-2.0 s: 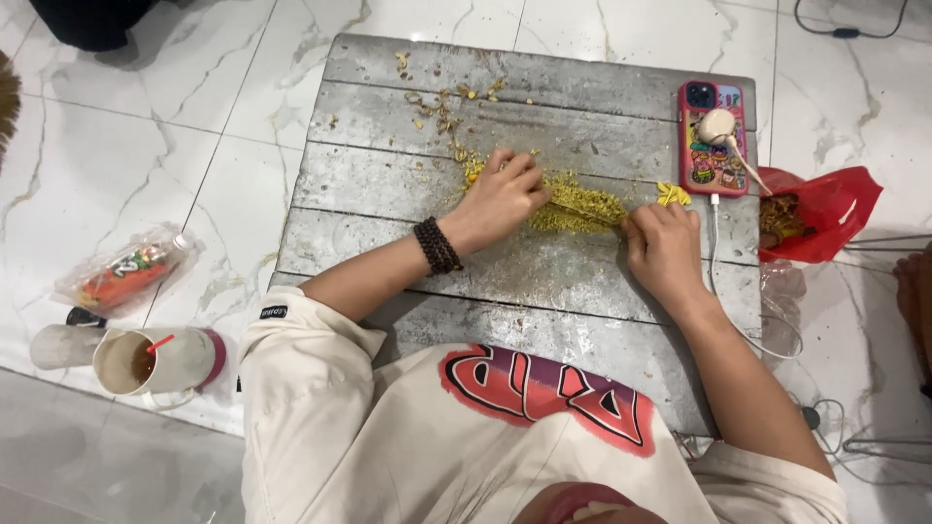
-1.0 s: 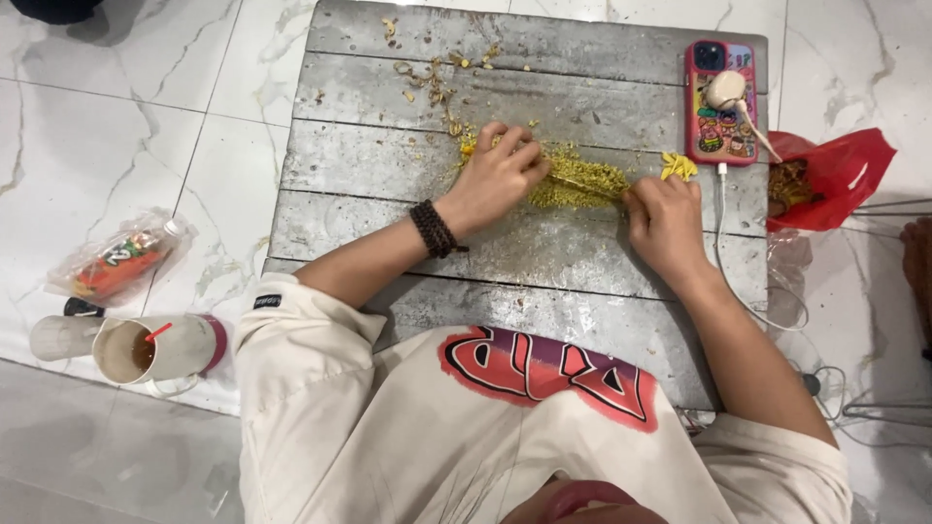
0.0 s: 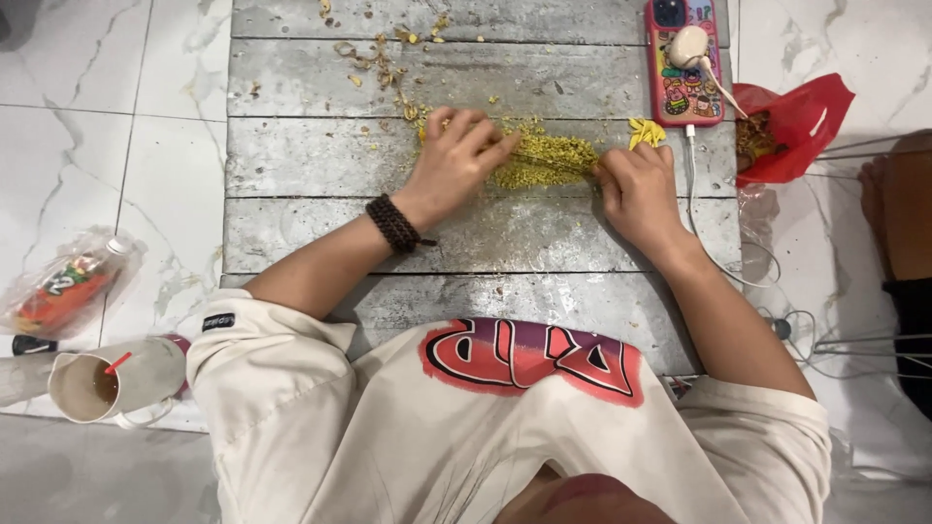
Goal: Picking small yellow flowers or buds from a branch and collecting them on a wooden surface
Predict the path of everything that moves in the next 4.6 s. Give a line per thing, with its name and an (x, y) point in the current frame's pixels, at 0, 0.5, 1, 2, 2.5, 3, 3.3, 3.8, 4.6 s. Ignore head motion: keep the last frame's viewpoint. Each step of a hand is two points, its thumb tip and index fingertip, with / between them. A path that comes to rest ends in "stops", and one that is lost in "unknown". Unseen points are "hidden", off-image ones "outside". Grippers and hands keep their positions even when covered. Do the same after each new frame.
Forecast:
left hand: (504, 147)/(514, 141) (490, 145)/(505, 139) (489, 138)/(510, 132) (495, 144)/(507, 133) (489, 146)/(509, 144) stops

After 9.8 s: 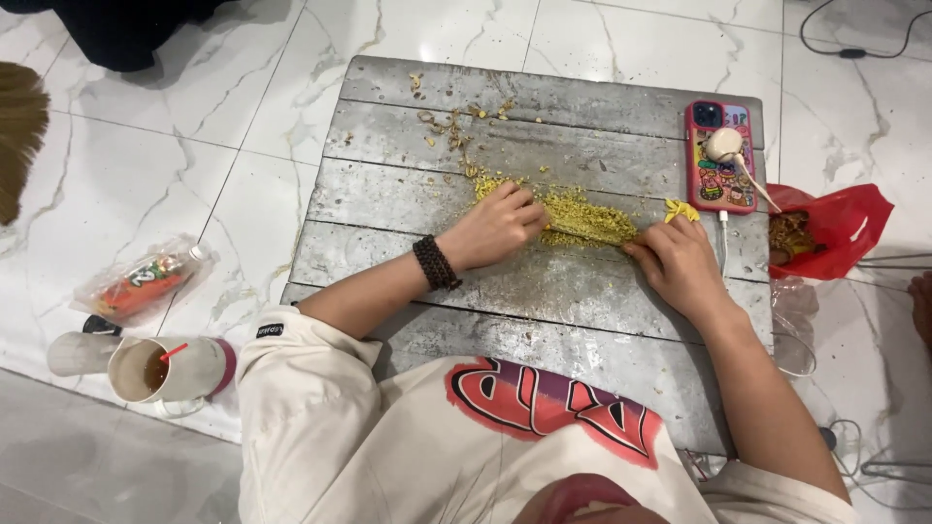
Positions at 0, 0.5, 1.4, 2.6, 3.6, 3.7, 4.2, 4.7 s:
left hand: (537, 221)/(535, 221) (545, 211)/(547, 214) stops

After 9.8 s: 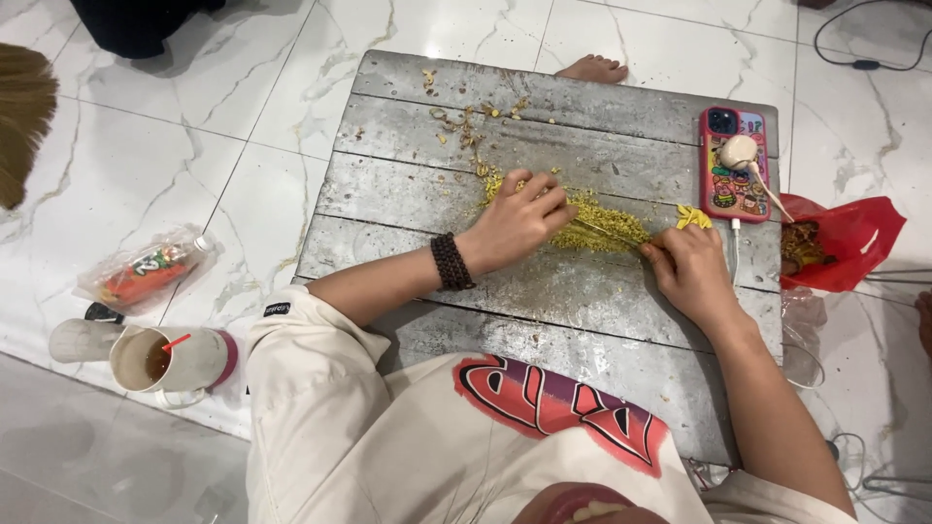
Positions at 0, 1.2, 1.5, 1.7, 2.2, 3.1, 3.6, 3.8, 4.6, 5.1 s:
left hand: (564, 212)/(566, 211) (563, 211)/(565, 210) (565, 208)/(565, 211) (559, 209)/(563, 212) (558, 213)/(561, 212) (557, 211)/(564, 214) (556, 211)/(563, 211) (560, 209)/(564, 211) (562, 215)/(565, 218) (544, 219)/(568, 216)
right hand: (642, 251)/(654, 250) (640, 254)/(653, 254) (640, 251)/(653, 252) (641, 248)/(654, 250) (639, 251)/(655, 253) (639, 251)/(656, 253) (637, 251)/(652, 253) (638, 250)/(651, 251) (637, 257)/(652, 260) (690, 162)/(763, 130)

